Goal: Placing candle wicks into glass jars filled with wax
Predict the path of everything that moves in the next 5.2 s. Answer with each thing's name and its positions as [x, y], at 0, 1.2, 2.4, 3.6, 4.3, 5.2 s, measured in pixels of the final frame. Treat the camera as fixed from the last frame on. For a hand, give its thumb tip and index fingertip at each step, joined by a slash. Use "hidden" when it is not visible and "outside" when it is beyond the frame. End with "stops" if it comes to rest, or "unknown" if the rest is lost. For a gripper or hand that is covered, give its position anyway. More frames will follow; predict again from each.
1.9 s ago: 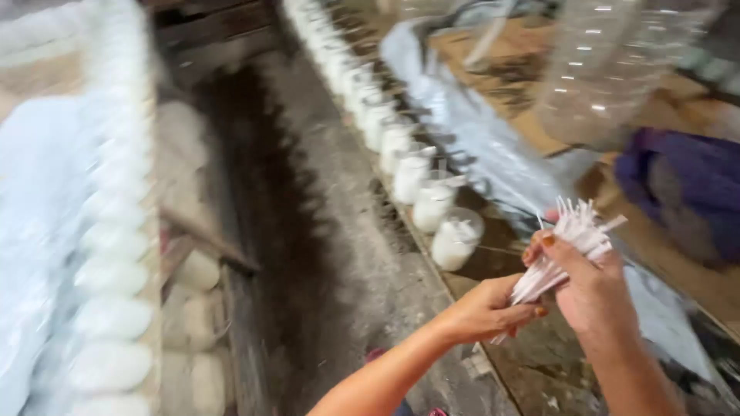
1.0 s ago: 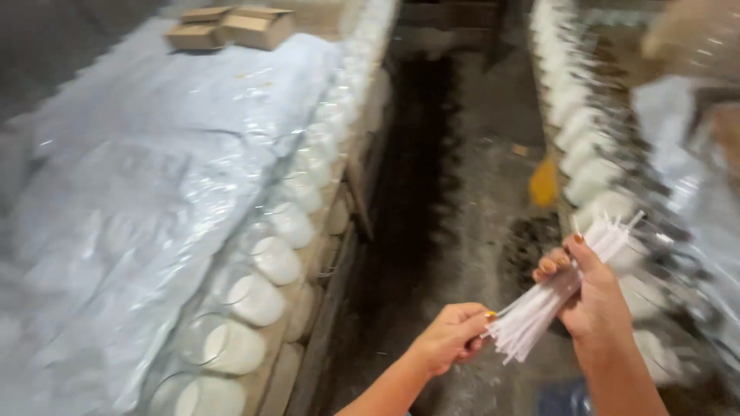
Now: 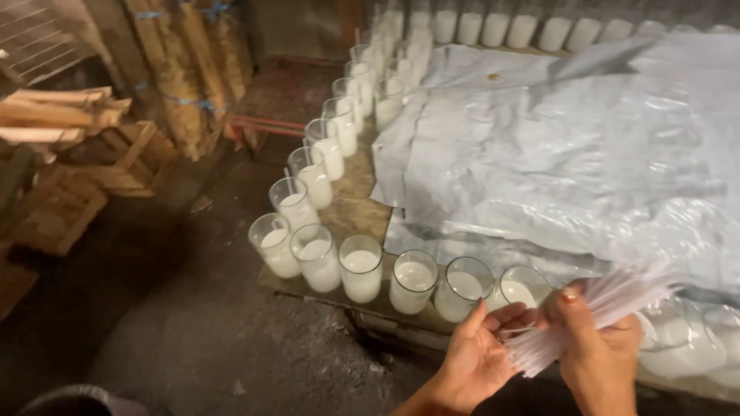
bundle of white wicks: [584, 318] [293, 224] [274, 250] [292, 246] [308, 250] [307, 252]
white wick: hidden hidden hidden hidden [382, 205] [375, 238]
left hand: [486, 299]/[524, 309] [292, 255]/[298, 263] [281, 279]/[288, 280] [300, 276]/[303, 280] [313, 280]/[319, 283] [313, 280]/[323, 278]
right hand: [563, 294]/[562, 302] [319, 240]/[318, 230] [329, 231]/[326, 233] [324, 234]/[319, 223] [401, 202]/[400, 204] [380, 245]/[377, 246]

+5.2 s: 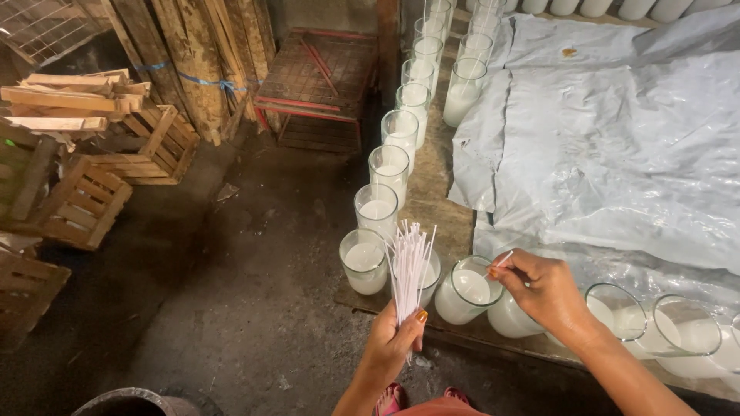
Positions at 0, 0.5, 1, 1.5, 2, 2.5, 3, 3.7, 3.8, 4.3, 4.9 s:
bundle of white wicks: [408, 280] [407, 275] [387, 232] [374, 249] [367, 258] [359, 264] [395, 265] [529, 273] [535, 279] [484, 289] [481, 288]
white wick: [495, 266] [487, 264] [456, 273] [522, 274] [506, 274] [485, 271] [477, 275] [484, 273] stops
white wick: hidden hidden hidden hidden hidden hidden hidden [565, 257] [578, 271] [590, 276] [555, 285]
left hand: [422, 315]/[429, 311] [419, 310]/[430, 304] [446, 290]/[438, 268] [423, 273]/[412, 308] [406, 282]/[413, 280] [396, 290]/[405, 283] [417, 296]/[430, 303] [557, 312]/[552, 325] [562, 314]/[557, 339] [509, 321]/[517, 331] [502, 323]/[508, 328]
right hand: [496, 272]/[492, 273] [487, 271]/[484, 275] [465, 277]/[459, 267] [507, 300]/[503, 281] [500, 281]/[499, 278] [484, 276]/[483, 281] [473, 288]/[470, 292] [565, 268]/[557, 271] [584, 259]/[583, 267] [594, 283]/[586, 281] [554, 291]/[548, 291]

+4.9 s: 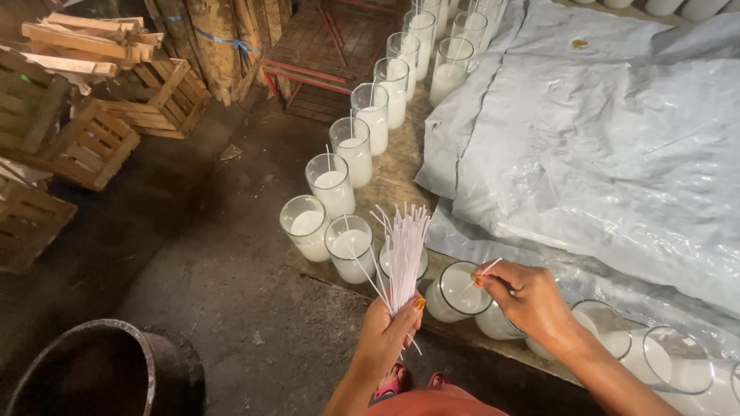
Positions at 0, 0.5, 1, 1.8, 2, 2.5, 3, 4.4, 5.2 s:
bundle of white wicks: [404, 266] [416, 270] [459, 275] [471, 272] [467, 266] [468, 268] [485, 280] [517, 303] [513, 288]
white wick: [482, 275] [469, 282] hidden hidden hidden hidden hidden [470, 287] [470, 287]
white wick: hidden hidden hidden [611, 296] [560, 299] [538, 300] [531, 304] stops
white wick: hidden hidden hidden hidden hidden hidden hidden [636, 314] [599, 312]
left hand: [415, 301]/[422, 307] [433, 309]/[433, 324] [467, 312]/[464, 331] [472, 311]/[467, 333] [472, 302]/[474, 313] [468, 306]/[474, 313] [479, 315]/[487, 323] [542, 339]/[541, 361] [540, 323]/[540, 335]
right hand: [480, 280]/[476, 280] [464, 292]/[464, 293] [471, 292]/[462, 285] [595, 308]/[594, 302] [546, 309]/[546, 311] [525, 305]/[530, 306] [529, 317]/[528, 293] [635, 316]/[632, 319] [589, 320]/[585, 319]

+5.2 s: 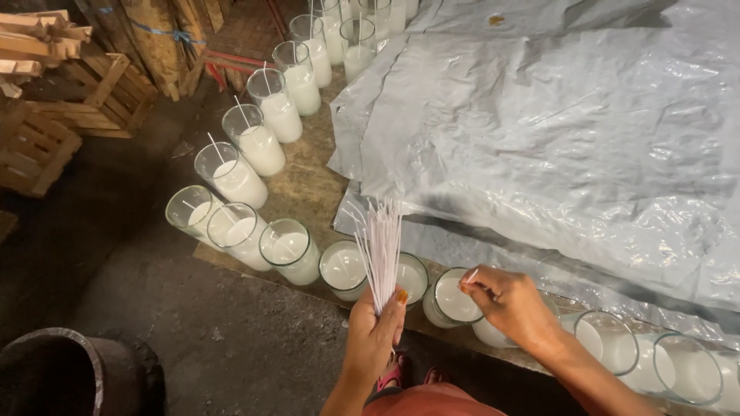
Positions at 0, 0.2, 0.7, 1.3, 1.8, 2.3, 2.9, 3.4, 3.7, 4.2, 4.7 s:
bundle of white wicks: [382, 261] [388, 261] [420, 264] [467, 269] [459, 269] [458, 272] [470, 278] [545, 300] [616, 330] [533, 333] [510, 328]
white wick: [471, 278] [462, 287] [462, 293] stops
white wick: hidden hidden hidden [517, 277] [574, 310] [551, 309] [520, 315] [526, 315] stops
white wick: hidden hidden hidden hidden hidden hidden hidden hidden [647, 323] [711, 310] [613, 321]
left hand: [403, 292]/[407, 304] [407, 292]/[415, 296] [437, 303]/[442, 309] [474, 312]/[475, 319] [467, 309]/[473, 317] [470, 313]/[473, 321] [483, 321]/[483, 335] [557, 353]/[556, 363] [647, 382]/[630, 415] [560, 380]/[557, 378] [539, 370]/[541, 373]
right hand: [464, 287]/[461, 286] [455, 292]/[460, 292] [480, 287]/[467, 272] [523, 276]/[515, 275] [558, 322]/[550, 315] [538, 316]/[535, 317] [515, 319]/[515, 324] [555, 329]/[545, 320] [638, 349]/[632, 348] [736, 315]/[725, 316] [613, 332]/[604, 330]

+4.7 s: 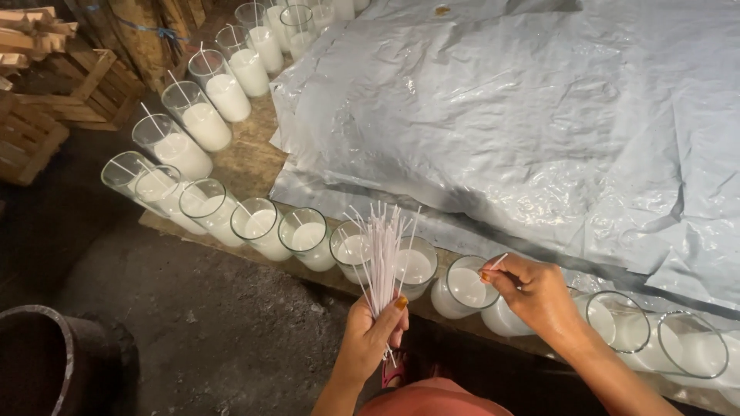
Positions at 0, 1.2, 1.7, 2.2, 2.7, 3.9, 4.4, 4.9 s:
bundle of white wicks: [383, 266] [484, 271] [468, 255] [464, 257] [481, 266] [531, 309] [529, 300] [551, 300]
white wick: hidden [539, 278] [574, 290] [553, 294] [541, 301] stops
white wick: hidden hidden hidden hidden hidden [679, 310] [640, 302] [605, 311]
left hand: [403, 300]/[408, 305] [493, 310]/[483, 335] [477, 293]/[477, 310] [476, 296]/[478, 304] [489, 307]/[494, 318] [563, 347]/[561, 347] [556, 340]/[561, 338] [585, 339]/[581, 342]
right hand: [487, 275]/[481, 274] [543, 275]/[530, 274] [555, 303]/[550, 300] [538, 302]/[533, 299] [531, 315]/[528, 297] [657, 317]/[645, 313] [626, 310]/[616, 312] [592, 319]/[594, 325]

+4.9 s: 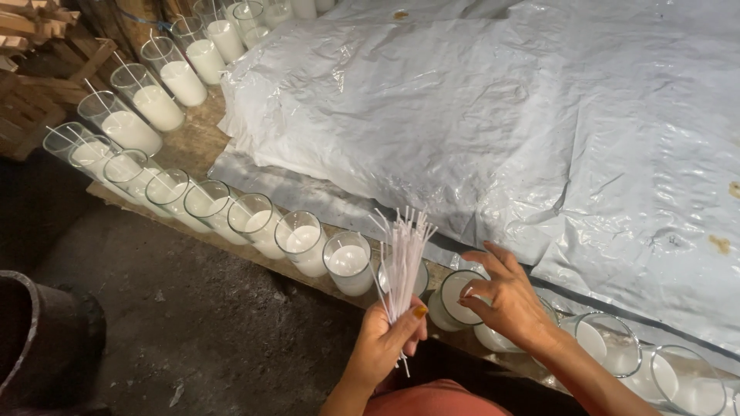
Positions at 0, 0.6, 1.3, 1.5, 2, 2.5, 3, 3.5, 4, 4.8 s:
bundle of white wicks: [402, 272] [465, 265] [461, 261] [438, 255] [435, 256] [436, 255] [441, 248] [468, 272] [429, 253] [434, 262]
white wick: hidden hidden [668, 310] [595, 301] [552, 306] [543, 312] [494, 316] [560, 296] [575, 323] [528, 320]
left hand: [422, 307]/[426, 312] [452, 305]/[461, 298] [450, 302]/[455, 299] [444, 294]/[441, 294] [445, 295]/[442, 302] [444, 294]/[440, 302] [452, 294]/[453, 312] [486, 325]/[485, 336] [449, 295]/[457, 287] [457, 305]/[458, 312]
right hand: [464, 300]/[465, 306] [464, 323]/[454, 315] [645, 306]/[637, 312] [606, 302]/[596, 309] [540, 313]/[540, 320] [531, 315]/[531, 318] [519, 304]/[508, 295] [578, 307]/[580, 280] [559, 332]/[557, 319] [519, 324]/[520, 321]

